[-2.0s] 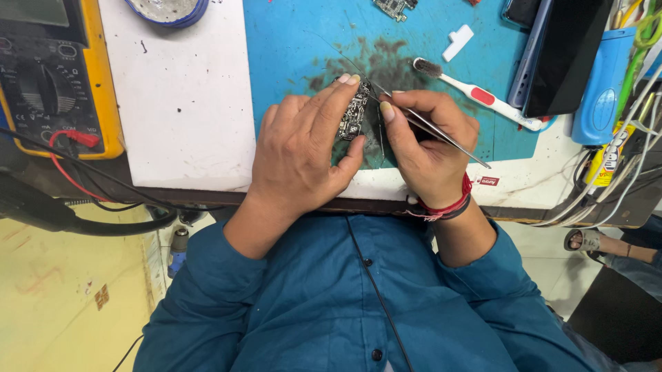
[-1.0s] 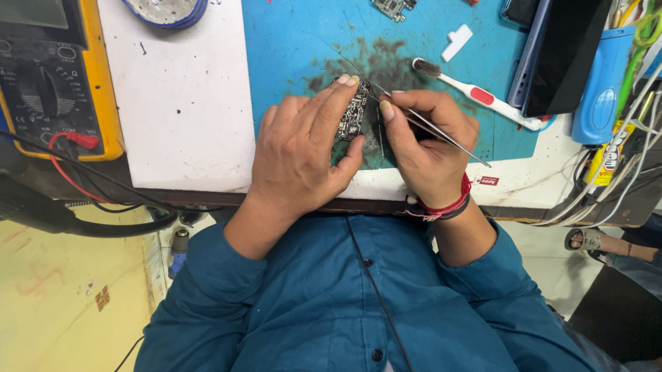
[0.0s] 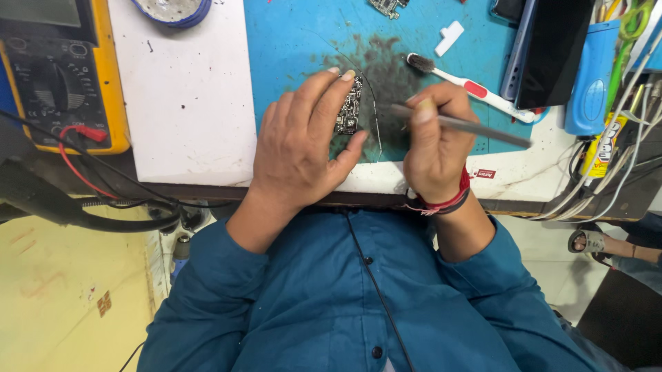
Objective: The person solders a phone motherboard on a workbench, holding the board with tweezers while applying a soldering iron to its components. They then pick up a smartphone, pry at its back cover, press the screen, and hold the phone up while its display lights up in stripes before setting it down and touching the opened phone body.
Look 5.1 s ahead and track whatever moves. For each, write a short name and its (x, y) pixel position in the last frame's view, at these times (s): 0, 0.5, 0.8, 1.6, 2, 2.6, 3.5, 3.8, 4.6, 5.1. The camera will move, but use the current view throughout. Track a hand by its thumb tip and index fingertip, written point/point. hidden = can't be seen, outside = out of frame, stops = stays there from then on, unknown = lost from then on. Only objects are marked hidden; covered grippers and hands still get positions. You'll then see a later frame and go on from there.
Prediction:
small black phone motherboard: (350, 105) (340, 89) (338, 96) (334, 109) (334, 107) (338, 102) stops
metal tweezers: (455, 124) (263, 150) (155, 260) (162, 129) (212, 112) (294, 110) (298, 119) stops
dark-handled soldering iron: hidden hidden hidden (352, 94) (401, 104) (436, 150) (430, 168) stops
left hand: (357, 134)/(345, 73) (273, 164)/(266, 146) (205, 237)/(188, 230) (214, 126)/(199, 113) (263, 110)/(251, 100) (325, 115)/(321, 108) (331, 116)/(327, 110) stops
right hand: (422, 97)/(416, 99) (296, 188)/(286, 132) unknown

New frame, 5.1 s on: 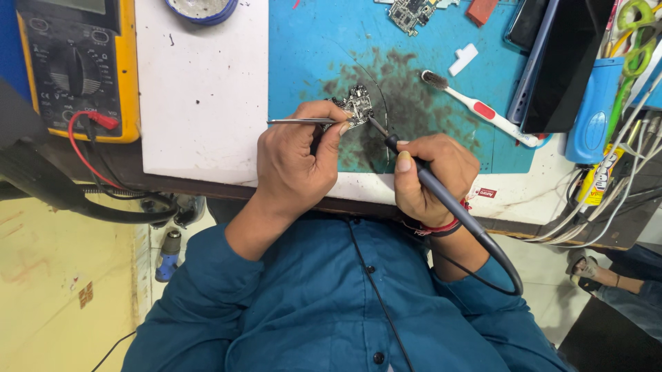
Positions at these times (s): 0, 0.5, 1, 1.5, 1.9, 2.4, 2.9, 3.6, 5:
metal tweezers: (311, 122) (308, 99) (320, 105) stops
dark-handled soldering iron: (430, 182) (445, 163) (436, 177) (436, 177) (436, 178) stops
left hand: (344, 122)/(339, 116) (347, 110)/(343, 101) (352, 112)/(347, 103) stops
right hand: (403, 150)/(410, 151) (411, 141)/(421, 126) (405, 146)/(411, 145) stops

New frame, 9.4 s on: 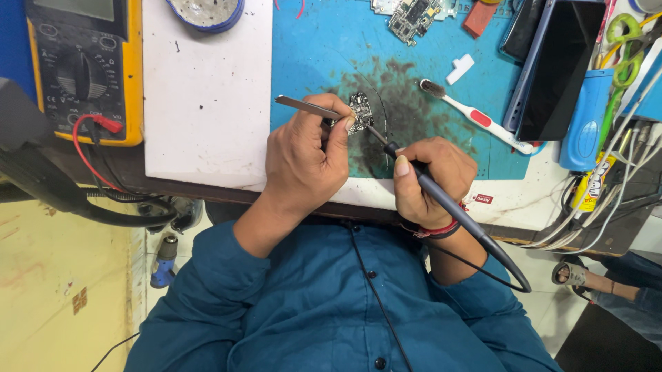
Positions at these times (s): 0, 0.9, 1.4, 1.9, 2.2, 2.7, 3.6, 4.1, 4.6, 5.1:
metal tweezers: (317, 110) (315, 109) (299, 115) (287, 122) (300, 115) (314, 117) (313, 118) (313, 118) (313, 118) (307, 116)
dark-handled soldering iron: (430, 187) (427, 189) (435, 182) (409, 161) (444, 161) (428, 175) stops
left hand: (348, 118)/(342, 109) (347, 120)/(340, 111) (342, 120)/(334, 112) (332, 122)/(324, 111) (340, 115)/(334, 107) (346, 118)/(341, 111) (346, 118)/(340, 114) (345, 120)/(340, 116) (346, 119)/(339, 116) (345, 115)/(341, 110)
right hand: (400, 156)/(407, 157) (394, 160)/(402, 159) (409, 154)/(411, 142) (380, 135)/(407, 94) (407, 134)/(419, 120) (394, 141)/(403, 144) stops

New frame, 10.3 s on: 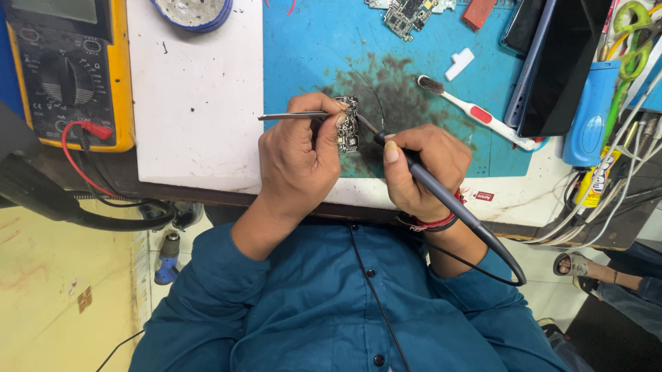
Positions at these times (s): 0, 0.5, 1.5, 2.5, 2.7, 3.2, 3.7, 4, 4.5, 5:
metal tweezers: (302, 116) (303, 116) (301, 113) (296, 102) stops

